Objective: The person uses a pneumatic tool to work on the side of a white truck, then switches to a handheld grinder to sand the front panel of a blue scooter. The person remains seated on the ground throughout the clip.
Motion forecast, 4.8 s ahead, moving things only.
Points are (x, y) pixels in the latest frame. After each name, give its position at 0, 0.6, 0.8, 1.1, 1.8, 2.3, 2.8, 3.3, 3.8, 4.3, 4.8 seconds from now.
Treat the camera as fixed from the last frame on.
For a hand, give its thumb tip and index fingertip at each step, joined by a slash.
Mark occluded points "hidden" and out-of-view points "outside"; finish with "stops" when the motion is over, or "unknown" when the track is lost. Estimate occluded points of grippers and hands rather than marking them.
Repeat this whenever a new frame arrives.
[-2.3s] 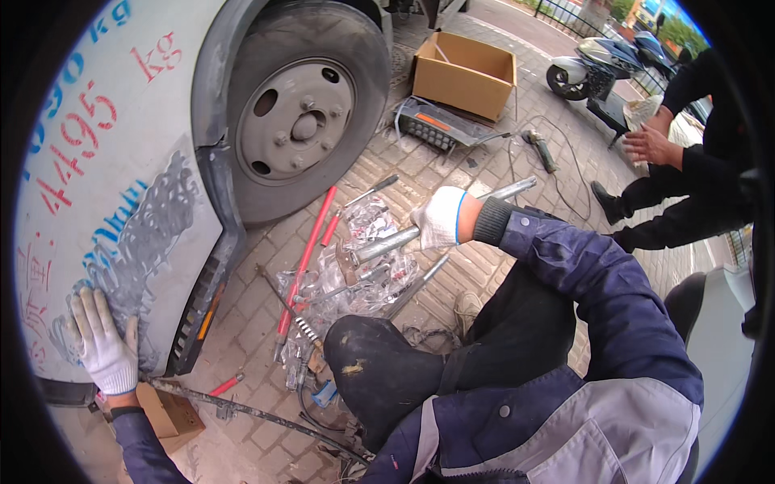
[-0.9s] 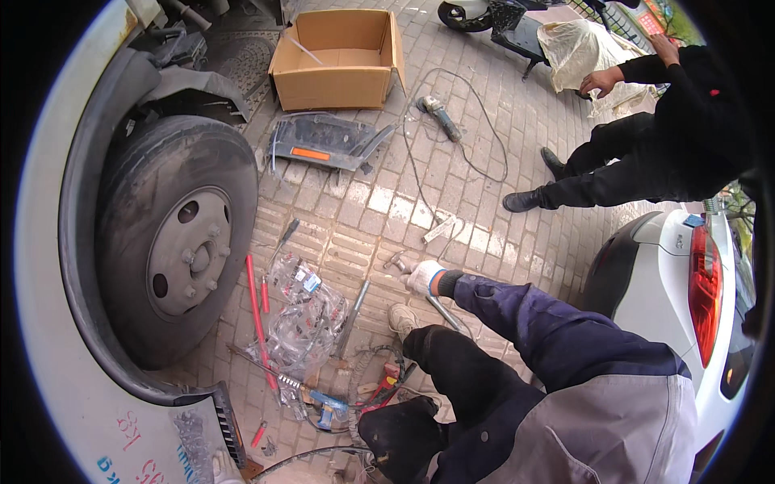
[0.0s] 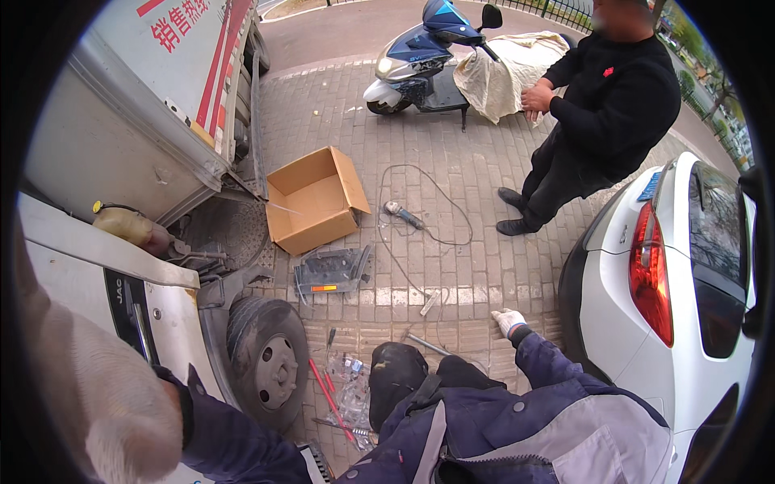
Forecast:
corded angle grinder: (404, 215) (404, 215) (404, 215) (404, 215) (407, 208) (414, 123) (400, 115) (393, 105) (387, 81) stops
left hand: (134, 399)/(46, 260) (275, 33)/outside (265, 66)/(228, 43) (355, 240)/(342, 234) (386, 260)/(374, 252) (415, 137)/(405, 147) (390, 115)/(382, 127) (382, 97)/(374, 102) (378, 78)/(372, 79) (382, 75)/(376, 77) (382, 73)/(376, 75)
right hand: (492, 313)/(491, 316) (491, 272)/(489, 280) (458, 239)/(464, 243) (415, 220)/(427, 215) (400, 209)/(405, 213) (417, 117)/(409, 124) (411, 114)/(401, 119) (408, 105)/(392, 109) (402, 81)/(391, 78) stops

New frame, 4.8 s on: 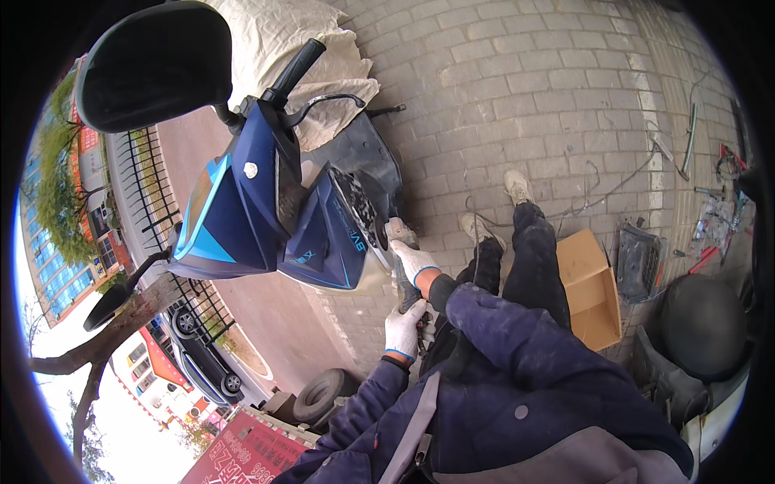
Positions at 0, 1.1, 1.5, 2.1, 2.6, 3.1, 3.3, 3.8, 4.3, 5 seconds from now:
corded angle grinder: (407, 265) (408, 275) (406, 277) (409, 275) (416, 289) (398, 255) (403, 267) (405, 261) (399, 256) (390, 240)
left hand: (420, 301)/(422, 306) (414, 310)/(420, 311) (410, 315)/(415, 314) (423, 306)/(425, 312) (427, 312)/(431, 321) (415, 293)/(417, 299) (422, 298)/(425, 304) (425, 285)/(428, 294) (417, 283)/(419, 290) (403, 281)/(408, 282)
right hand: (394, 243)/(391, 257) (391, 251)/(398, 268) (393, 255)/(398, 270) (398, 249)/(397, 268) (398, 261)/(404, 275) (385, 233)/(386, 251) (387, 242)/(391, 259) (391, 233)/(386, 249) (382, 226)/(385, 244) (368, 222)/(394, 235)

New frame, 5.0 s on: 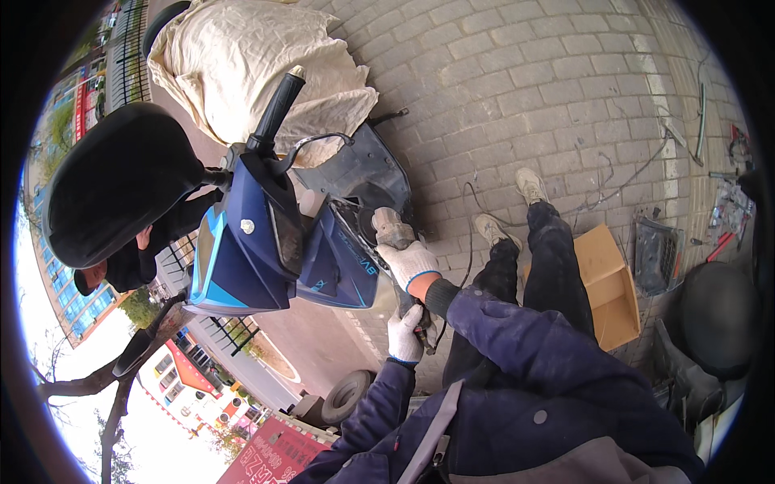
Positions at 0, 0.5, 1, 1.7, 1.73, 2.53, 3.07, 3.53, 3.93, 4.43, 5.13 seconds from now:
corded angle grinder: (401, 259) (400, 258) (388, 249) (396, 254) (393, 252) (399, 255) (402, 233) (405, 230) (407, 231) (399, 226) (419, 239)
left hand: (415, 303)/(421, 302) (410, 301)/(417, 300) (401, 299)/(406, 294) (404, 304)/(412, 299) (402, 304)/(409, 297) (404, 300)/(414, 298) (426, 276)/(430, 271) (438, 262)/(438, 256) (438, 261)/(440, 256) (429, 260)/(434, 257) (446, 265)/(453, 264)
right hand: (377, 246)/(405, 253) (380, 242)/(405, 250) (366, 238)/(392, 242) (373, 246)/(402, 246) (369, 246)/(398, 243) (373, 246)/(406, 244) (377, 236)/(387, 231) (376, 228)/(397, 226) (376, 229)/(394, 227) (376, 229)/(391, 227) (393, 236)/(410, 237)

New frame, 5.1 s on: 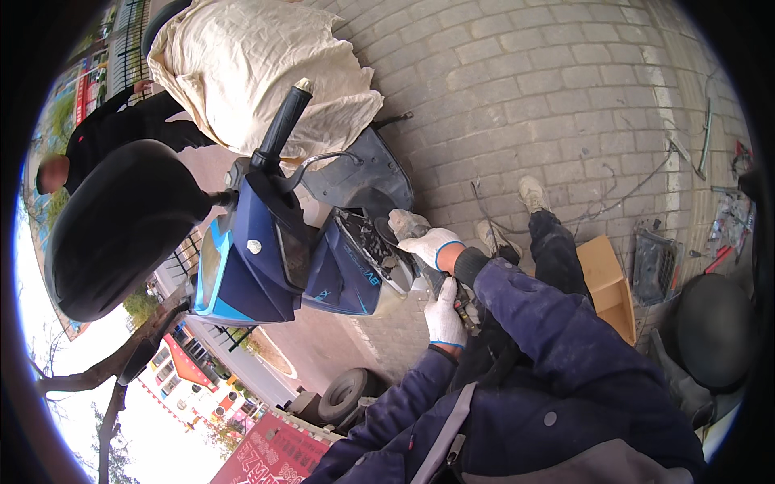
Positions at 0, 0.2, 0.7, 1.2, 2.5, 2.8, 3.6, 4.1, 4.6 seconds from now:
corded angle grinder: (423, 250) (416, 246) (408, 239) (418, 245) (432, 258) (427, 286) (424, 300) (410, 287) (410, 298)
left hand: (448, 278)/(456, 277) (445, 276)/(450, 274) (437, 273)/(441, 267) (442, 272)/(446, 268) (454, 297)/(458, 294) (442, 326)/(448, 323) (435, 348)/(424, 333) (429, 332)/(391, 307) (427, 342)/(393, 308)
right hand: (397, 246)/(413, 246) (393, 241)/(405, 242) (387, 237)/(389, 235) (389, 237)/(400, 236) (405, 258)/(414, 254) (409, 276)/(411, 281) (406, 297)/(414, 297) (397, 287)/(407, 281) (399, 287)/(397, 284)

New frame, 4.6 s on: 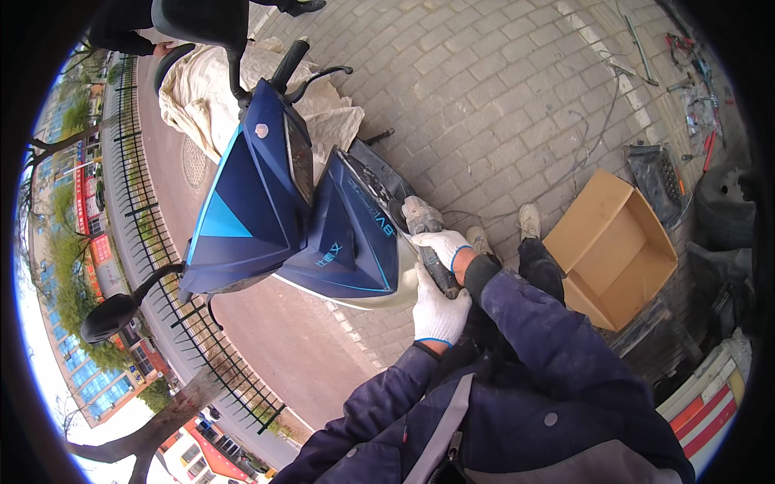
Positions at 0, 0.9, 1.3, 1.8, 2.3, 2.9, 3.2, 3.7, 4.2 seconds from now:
left hand: (465, 288)/(415, 261) (465, 283)/(420, 261) (463, 286)/(420, 261) (463, 283)/(419, 260) (464, 281)/(420, 258) (462, 273)/(419, 252) (465, 272)/(425, 252) (470, 266)/(429, 253) (476, 265)/(434, 248)

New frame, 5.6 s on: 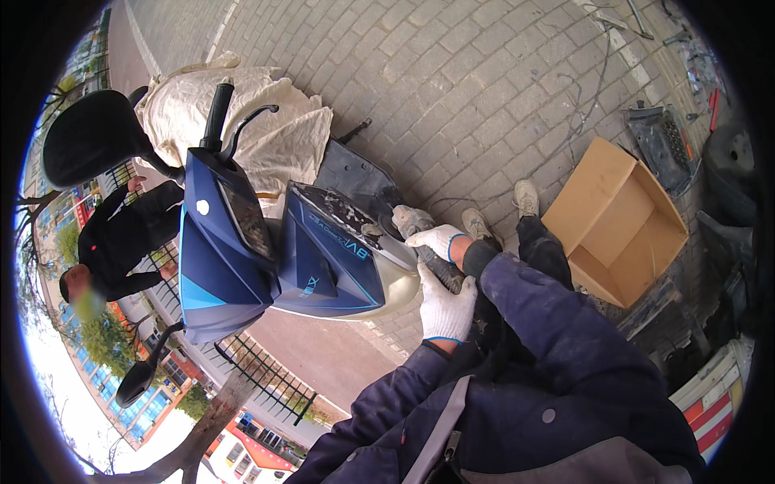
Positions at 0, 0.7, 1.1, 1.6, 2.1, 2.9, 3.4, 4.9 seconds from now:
corded angle grinder: (430, 248) (469, 263) (459, 256) (479, 255) (496, 250) (498, 251) (505, 245) (460, 245)
left hand: (468, 277)/(418, 263) (336, 283)/(298, 259) (185, 230)/(166, 220) (460, 296)/(437, 281) (511, 293)/(497, 296) (513, 287)/(491, 286) (413, 263)/(393, 242) (486, 259)/(493, 258)
right hand: (408, 242)/(411, 247) (451, 255)/(449, 258) (444, 254)/(455, 253) (465, 238)/(463, 247) (493, 245)/(488, 254) (504, 232)/(491, 252) (508, 226)/(498, 238) (438, 239)/(447, 250)

